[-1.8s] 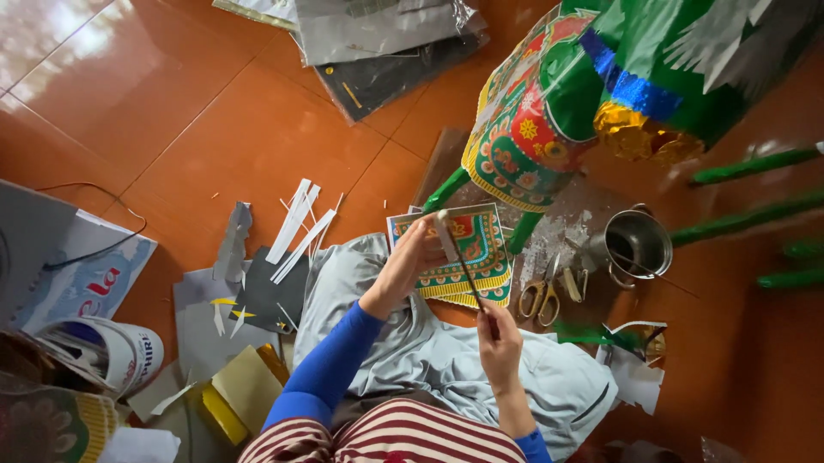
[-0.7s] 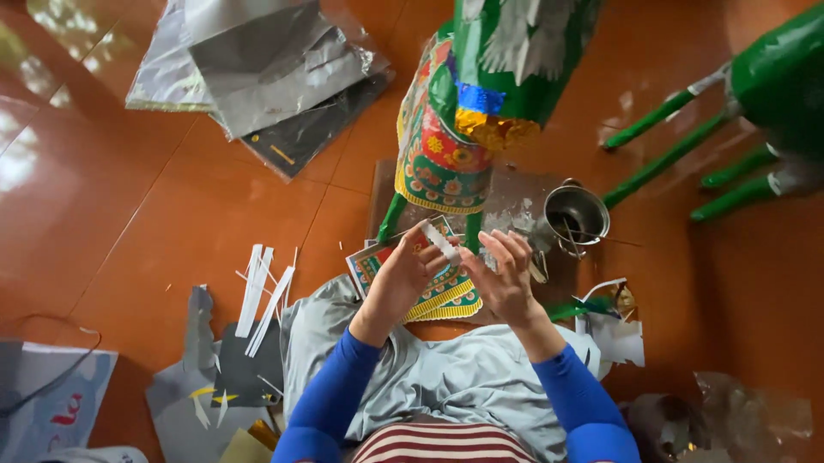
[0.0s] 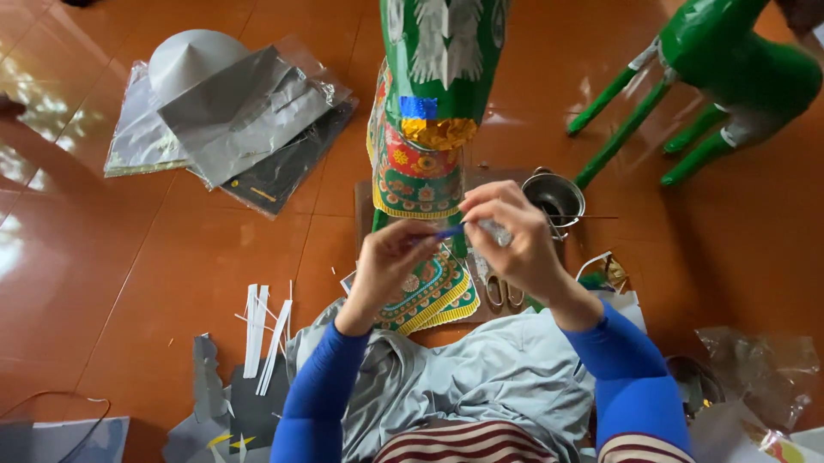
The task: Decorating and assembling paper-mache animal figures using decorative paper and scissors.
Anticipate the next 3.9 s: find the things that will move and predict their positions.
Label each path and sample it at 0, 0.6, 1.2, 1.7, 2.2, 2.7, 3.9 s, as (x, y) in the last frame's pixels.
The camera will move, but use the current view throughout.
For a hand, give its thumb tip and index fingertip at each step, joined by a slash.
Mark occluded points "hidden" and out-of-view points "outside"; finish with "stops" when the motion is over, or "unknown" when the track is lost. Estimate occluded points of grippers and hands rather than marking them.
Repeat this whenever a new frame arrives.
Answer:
blue foil strip with white backing: (451, 231) (457, 105) (445, 106) (443, 101) (446, 110) (446, 114) (434, 101)
left hand: (434, 246)/(435, 225) (419, 97)/(418, 103) (325, 48)/(309, 16) (331, 18)/outside (417, 103)/(366, 40) (415, 102)/(369, 34) (399, 101)/(357, 47)
right hand: (469, 228)/(471, 224) (500, 103)/(496, 105) (493, 110)/(490, 114) (501, 101)/(488, 106) (491, 112)/(482, 117) (486, 115)/(481, 122) (485, 153)/(489, 120)

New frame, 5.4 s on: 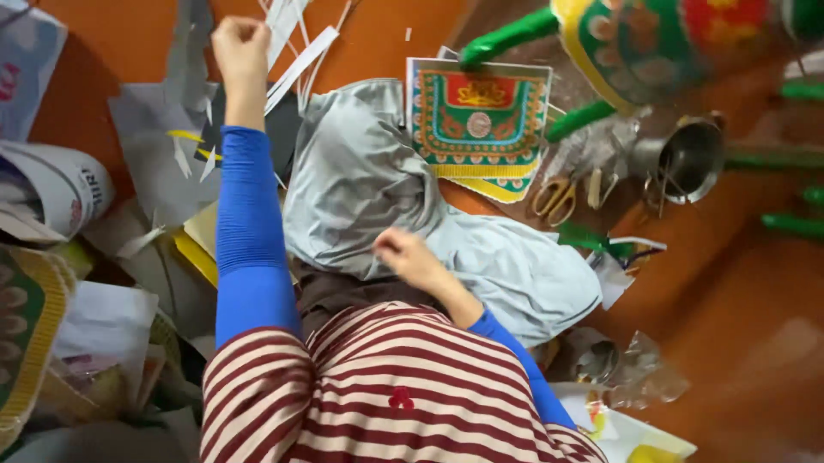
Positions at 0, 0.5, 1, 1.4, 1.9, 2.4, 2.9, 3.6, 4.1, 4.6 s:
white paper fringe strip: (300, 67) (300, 67) (257, 34) (297, 88) (396, 154) (510, 230) (683, 167) (645, 190) (635, 212) (570, 255)
white paper fringe strip: hidden hidden hidden hidden hidden hidden hidden (614, 205) (630, 219) (659, 295)
left hand: (266, 19)/(264, 24) (334, 52)/(324, 32) (275, 36)/(250, 22) (290, 109)/(289, 105) (421, 185)/(429, 182) (476, 179)/(481, 153) (439, 156)/(447, 150) (462, 176)/(463, 175) (569, 194)/(575, 188) (558, 205)/(568, 194)
right hand: (382, 249)/(379, 242) (354, 263)/(346, 251) (358, 256)/(352, 248) (349, 261)/(344, 253) (449, 175)/(449, 141) (517, 185)/(517, 178) (666, 164)/(666, 160) (643, 166)/(639, 163) (638, 207)/(648, 194) (570, 231)/(578, 207)

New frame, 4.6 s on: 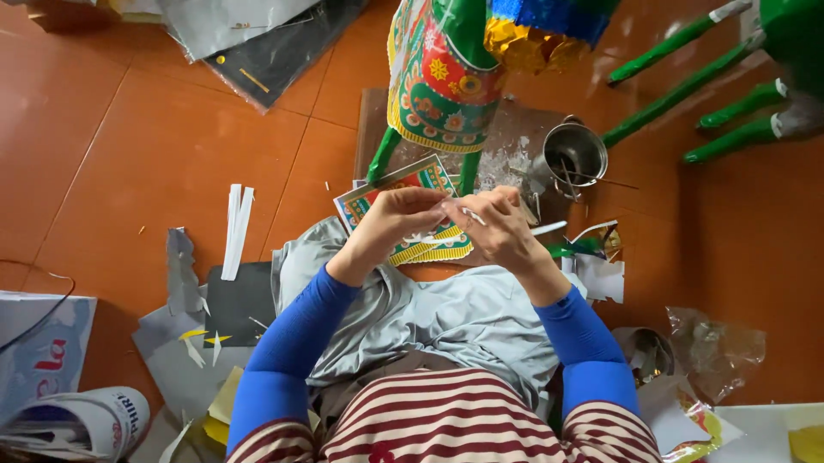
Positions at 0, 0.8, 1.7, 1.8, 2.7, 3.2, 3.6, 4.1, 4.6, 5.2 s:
white paper fringe strip: (435, 237) (426, 229) hidden hidden hidden (500, 132) (507, 122) (505, 123) (517, 118) (517, 118)
white paper fringe strip: (543, 229) (470, 202) (581, 134) (593, 128) (557, 150) (606, 100) (595, 117) (605, 94) (593, 147) (593, 147)
left hand: (440, 212)/(449, 202) (429, 213)/(437, 198) (412, 66)/(419, 32) (423, 39)/outside (489, 53)/outside (478, 36)/outside (495, 19)/outside (493, 39)/outside (382, 131)/(381, 122) (350, 219)/(356, 213)
right hand: (460, 224)/(446, 205) (468, 226)/(448, 206) (596, 121)/(596, 88) (614, 90)/(625, 52) (606, 74)/(638, 22) (626, 42)/(634, 26) (626, 27)/(634, 19) (623, 58)/(633, 29) (581, 158)/(582, 143) (412, 291)/(409, 283)

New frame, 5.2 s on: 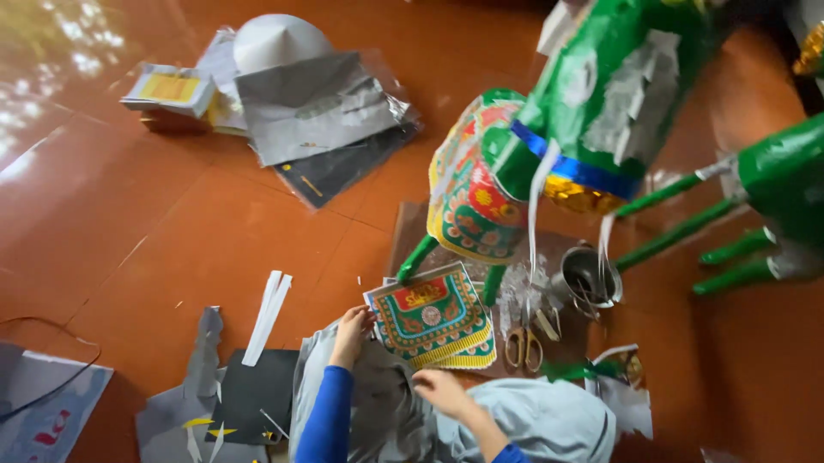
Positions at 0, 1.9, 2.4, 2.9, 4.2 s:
right hand: (418, 386)/(414, 377) (567, 428)/(573, 419) (595, 408)/(598, 404) (481, 376)/(494, 350) (577, 404)/(580, 400)

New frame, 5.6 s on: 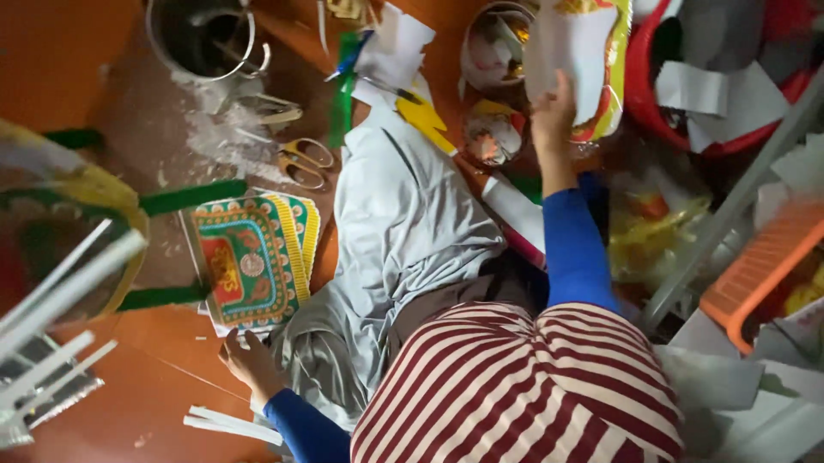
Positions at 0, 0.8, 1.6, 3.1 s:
plastic packet with white and printed paper: (578, 62) (591, 89) stops
left hand: (246, 330)/(232, 328) (263, 335)/(260, 332) (260, 333)/(262, 331) (251, 373)/(253, 380)
right hand: (544, 90)/(554, 71) (331, 166)/(327, 154) (323, 156)/(320, 142) (495, 144)/(494, 136)

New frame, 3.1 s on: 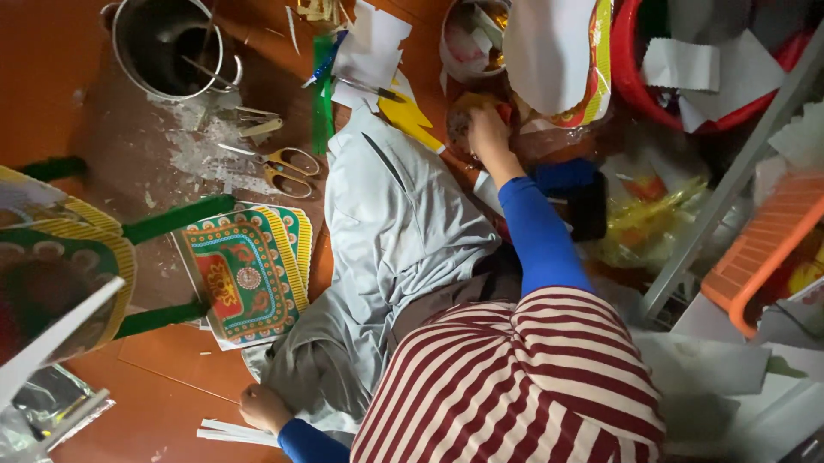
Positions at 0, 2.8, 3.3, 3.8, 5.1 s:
small yellow paper trim piece: hidden hidden hidden (342, 101) (282, 301)
left hand: (248, 381)/(252, 385) (260, 374)/(270, 370) (264, 375)/(270, 372) (237, 372)/(229, 373) (313, 338)/(278, 326)

